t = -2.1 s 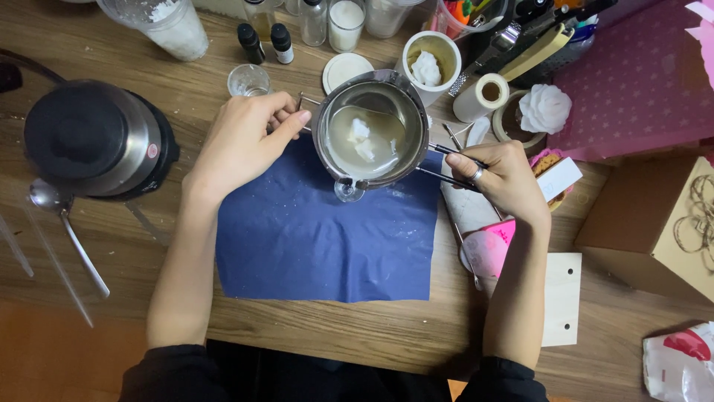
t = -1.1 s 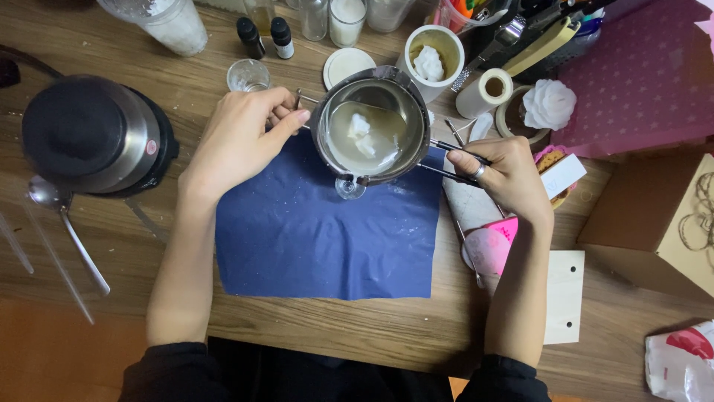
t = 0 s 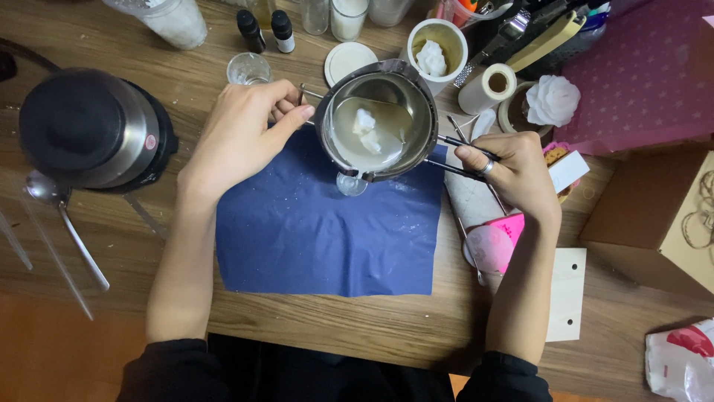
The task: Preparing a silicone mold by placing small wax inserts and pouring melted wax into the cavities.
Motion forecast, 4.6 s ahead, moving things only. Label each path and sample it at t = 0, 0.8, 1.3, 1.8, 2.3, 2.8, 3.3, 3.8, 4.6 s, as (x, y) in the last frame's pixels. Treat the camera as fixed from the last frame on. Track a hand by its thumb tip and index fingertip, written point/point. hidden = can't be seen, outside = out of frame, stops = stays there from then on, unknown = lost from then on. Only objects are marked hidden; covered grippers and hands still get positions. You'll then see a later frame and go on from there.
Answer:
steel melting pot with black handle: (376, 122) (383, 114) (313, 88) (84, 92) (51, 123) (12, 116) stops
left hand: (305, 108)/(303, 112) (316, 101)/(316, 98) (145, 92)/(146, 43) (262, 387)/(326, 365) (263, 358)/(293, 350) (313, 314)/(327, 266) (380, 170)/(391, 165) (357, 173)/(362, 184) (342, 202)/(342, 200)
right hand: (457, 149)/(485, 178) (458, 142)/(468, 175) (418, 138)/(422, 182) (193, 109)/(224, 156) (148, 116)/(178, 159) (272, 171)/(284, 147) (384, 171)/(387, 161) (377, 171)/(378, 170) (343, 201)/(350, 203)

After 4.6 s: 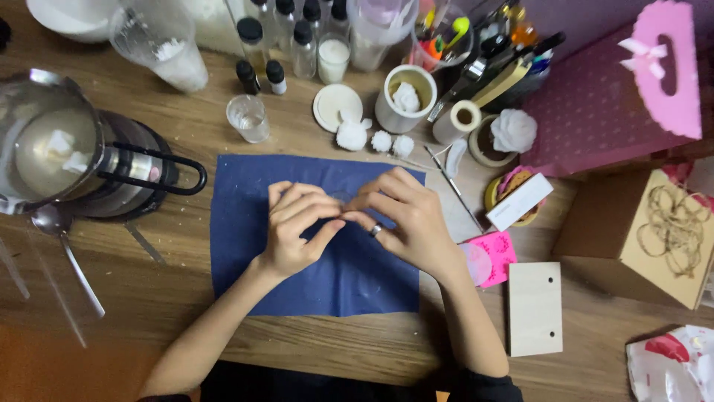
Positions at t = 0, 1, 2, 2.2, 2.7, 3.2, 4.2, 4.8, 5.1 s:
small clear plastic cup: (350, 206) (350, 206) (342, 212) (343, 214) (338, 231) stops
short wick piece: hidden (329, 209) (367, 174) (359, 180) (324, 210) stops
left hand: (343, 216)/(343, 215) (328, 208)/(335, 212) (340, 221)/(339, 190) (340, 219)/(339, 191) (336, 224)/(332, 198) (335, 219)/(327, 196) stops
right hand: (345, 213)/(351, 215) (328, 204)/(333, 209) (375, 169)/(377, 172) (367, 183)/(369, 185) (336, 209)/(337, 214) (334, 208)/(333, 213) (330, 209)/(327, 213) stops

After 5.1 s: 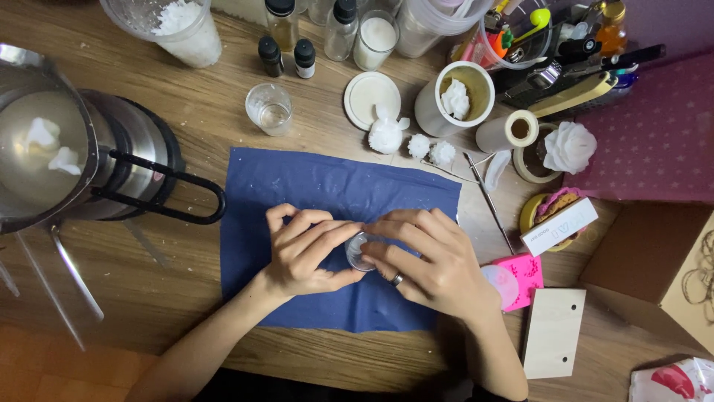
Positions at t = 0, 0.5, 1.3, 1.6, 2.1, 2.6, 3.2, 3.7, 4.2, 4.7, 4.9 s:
small clear plastic cup: (363, 251) (363, 251) (364, 251) (363, 251) (363, 249) (362, 251) (367, 242) (369, 231) (398, 205) (397, 193) (399, 193)
left hand: (367, 251)/(363, 227) (367, 252)/(364, 227) (367, 253)/(364, 227) (366, 253)/(363, 227) (366, 251)/(361, 226) (370, 255)/(362, 226) (378, 260)/(352, 226) (366, 240)/(360, 219) (364, 232)/(368, 196) (365, 231)/(370, 210) (365, 231)/(370, 214)
right hand: (368, 253)/(363, 251) (367, 254)/(364, 251) (366, 253)/(369, 251) (367, 259)/(367, 250) (427, 255)/(408, 234) (400, 273)/(403, 234) (366, 262)/(359, 214) (368, 247)/(358, 203) (387, 226)/(400, 188) (389, 210)/(404, 181) (389, 221)/(402, 175)

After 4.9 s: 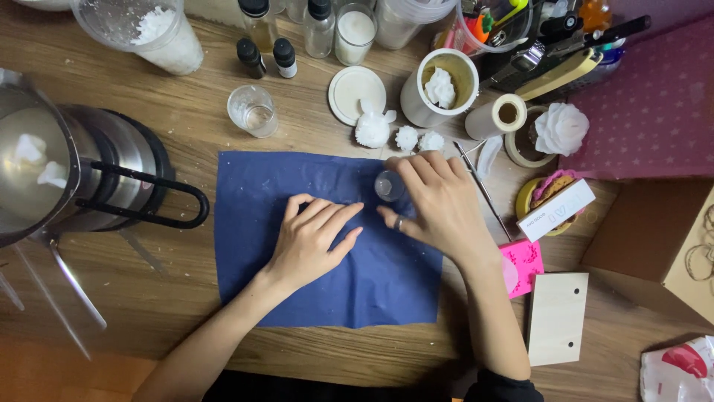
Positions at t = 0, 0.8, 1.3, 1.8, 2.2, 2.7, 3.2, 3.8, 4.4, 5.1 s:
long white wick: (435, 160) (435, 160) (430, 156) (356, 215) (332, 232) (325, 231) (320, 222) (358, 228) (331, 169) (303, 162)
round translucent silicone mold: (508, 275) (508, 275) (508, 275) (508, 275) (508, 275) (508, 275) (508, 275) (508, 275) (496, 282) (525, 282)
left hand: (358, 226)/(361, 208) (343, 222)/(343, 239) (330, 207)/(346, 210) (344, 224)/(352, 214) (344, 233)/(350, 229) (342, 225)/(344, 231) (332, 218)/(338, 225) (349, 229)/(358, 231) (341, 214)/(326, 169) (360, 239)/(352, 198)
right hand: (381, 214)/(390, 168) (340, 287)/(343, 295) (451, 170)/(452, 166) (399, 240)/(397, 224) (361, 241)/(371, 251) (366, 252)/(374, 257) (365, 251)/(366, 247) (400, 228)/(392, 229) (498, 314)/(507, 259) (509, 320)/(542, 273)

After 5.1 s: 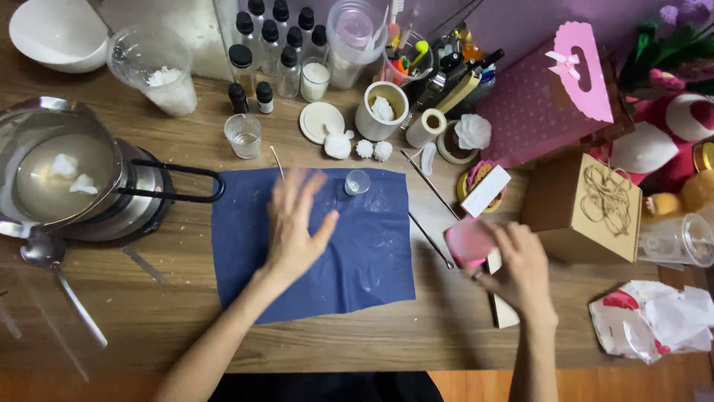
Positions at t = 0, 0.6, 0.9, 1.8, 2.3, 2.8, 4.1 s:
round translucent silicone mold: (471, 240) (331, 241) (333, 244) (333, 244) (332, 245) (311, 260) (460, 238)
pink square silicone mold: (471, 250) (471, 250) (471, 250) (475, 240) (473, 240) (466, 231) (309, 223)
left hand: (336, 215)/(326, 180) (305, 256)/(307, 226) (300, 315)/(303, 286) (314, 282)/(320, 251) (335, 261)/(352, 229) (325, 271)/(323, 244) (196, 209)/(212, 171)
right hand: (467, 276)/(479, 227) (334, 271)/(334, 220) (341, 281)/(346, 226) (461, 248)/(491, 228) (467, 251)/(491, 234) (475, 227)/(486, 225) (489, 243)/(479, 237)

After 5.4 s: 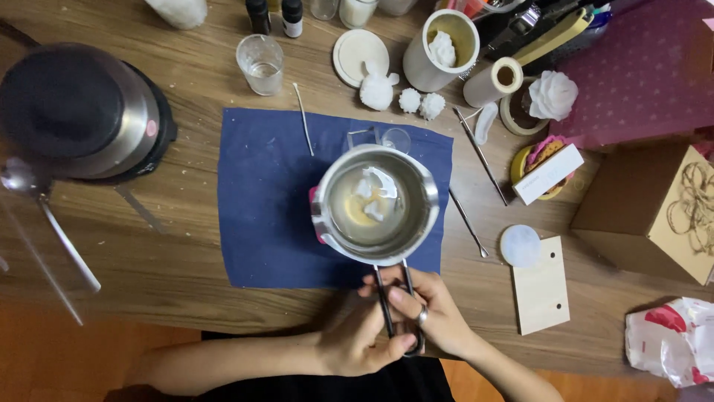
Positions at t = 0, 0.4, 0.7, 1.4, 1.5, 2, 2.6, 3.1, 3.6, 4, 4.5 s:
steel melting pot with black handle: (376, 205) (411, 228) (427, 227) (419, 215) (414, 215) (404, 210) (398, 207) stops
pink square silicone mold: (315, 212) (315, 212) (315, 212) (338, 211) stops
left hand: (414, 336)/(421, 313) (417, 387)/(408, 366) (383, 371)/(345, 354) (338, 252)/(335, 198) (336, 247)/(337, 199) (335, 252)/(338, 184) (331, 251)/(331, 180) stops
right hand: (392, 294)/(368, 280) (409, 335)/(403, 305) (415, 327)/(411, 297) (413, 315)/(412, 290) (413, 315)/(413, 290) (412, 312)/(413, 288) (411, 309)/(413, 286) (410, 312)/(412, 292) (413, 313)/(415, 293) (414, 313)/(413, 290) (412, 310)/(412, 288)

